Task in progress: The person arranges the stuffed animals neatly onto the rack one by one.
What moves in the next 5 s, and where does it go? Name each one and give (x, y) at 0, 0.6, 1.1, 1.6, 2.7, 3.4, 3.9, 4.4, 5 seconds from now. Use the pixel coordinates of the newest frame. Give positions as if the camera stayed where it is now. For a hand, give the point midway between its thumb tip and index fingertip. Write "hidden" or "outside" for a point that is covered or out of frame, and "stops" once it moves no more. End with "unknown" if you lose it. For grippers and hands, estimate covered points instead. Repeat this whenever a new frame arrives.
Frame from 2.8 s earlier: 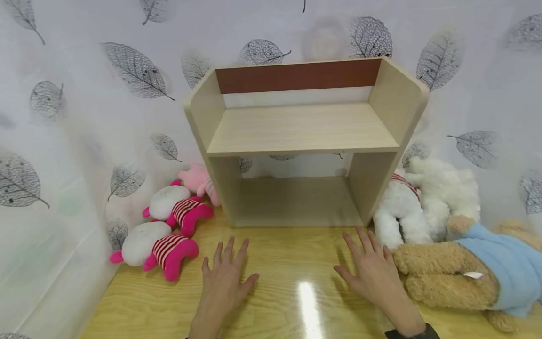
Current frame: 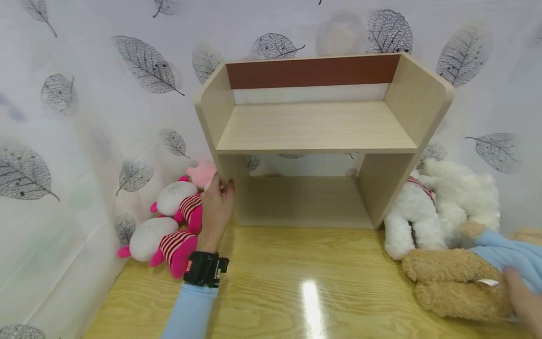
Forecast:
brown teddy bear in blue hoodie: (494, 258) (484, 233) (441, 240) (427, 247) (371, 254) (364, 257) (369, 270) (373, 281) (370, 279)

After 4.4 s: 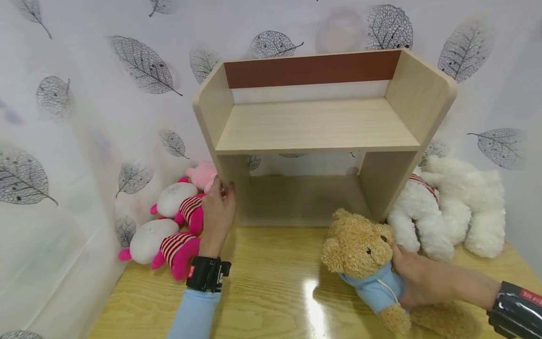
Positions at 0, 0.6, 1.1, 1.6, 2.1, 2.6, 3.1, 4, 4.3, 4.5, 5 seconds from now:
brown teddy bear in blue hoodie: (376, 281) (373, 279) (370, 279) (370, 281) (362, 269) (334, 235) (313, 211) (296, 194) (292, 192) (288, 190) (275, 183)
right hand: (396, 269) (387, 271) (390, 270) (391, 272) (385, 261) (352, 226) (313, 206) (300, 190) (297, 189) (294, 183) (285, 172)

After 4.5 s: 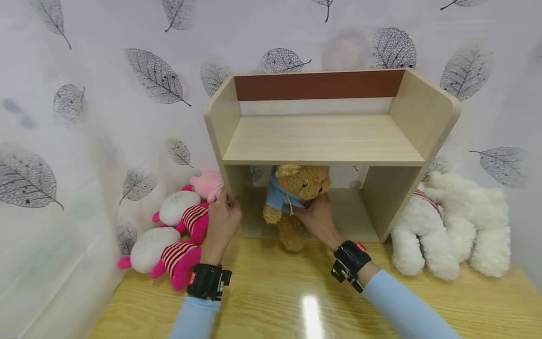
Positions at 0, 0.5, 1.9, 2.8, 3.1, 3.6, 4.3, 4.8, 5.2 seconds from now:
brown teddy bear in blue hoodie: (293, 201) (280, 193) (266, 189) (268, 188) (268, 187) (269, 187) (270, 187) (270, 190) (272, 193)
right hand: (299, 194) (290, 182) (272, 184) (265, 210) (262, 207) (262, 207) (257, 205) (268, 213) (298, 233)

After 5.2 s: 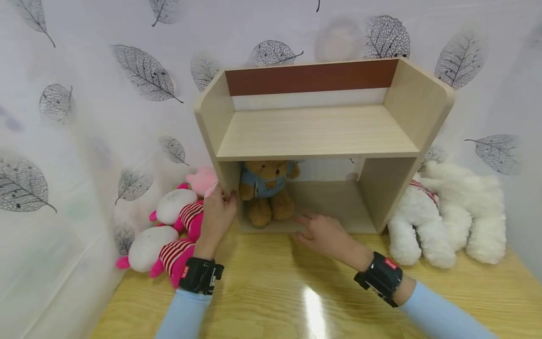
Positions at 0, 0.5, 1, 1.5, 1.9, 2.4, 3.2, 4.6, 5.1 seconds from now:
plain white teddy bear: (468, 204) (468, 204) (468, 204) (468, 204) (466, 203) (464, 202) (479, 186) hidden hidden
right hand: (294, 228) (370, 228) (441, 198) (479, 179) (470, 182) (469, 189) (485, 183) unknown

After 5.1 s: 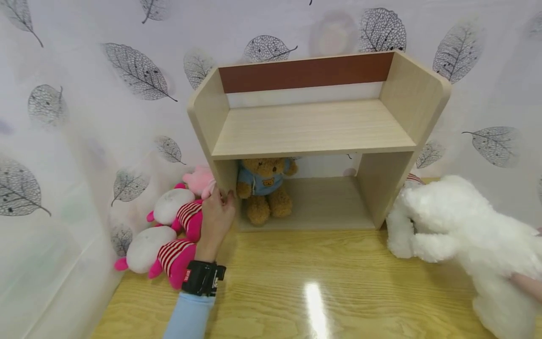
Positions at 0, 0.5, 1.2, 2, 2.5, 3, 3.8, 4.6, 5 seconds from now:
plain white teddy bear: hidden (448, 254) (382, 265) (372, 264) (359, 270) (360, 272) (360, 243) (367, 258) (370, 264)

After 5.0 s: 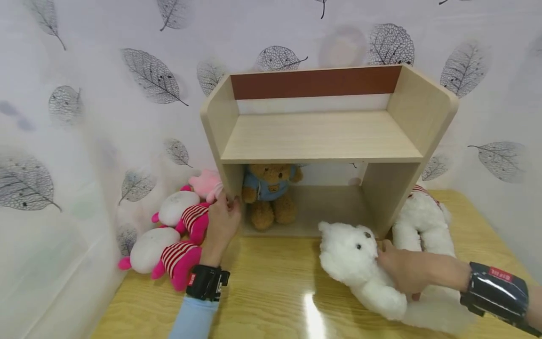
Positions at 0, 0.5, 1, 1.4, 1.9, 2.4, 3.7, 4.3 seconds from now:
plain white teddy bear: (376, 273) (380, 281) (362, 258) (354, 261) (353, 260) (340, 232) (326, 195) (317, 193)

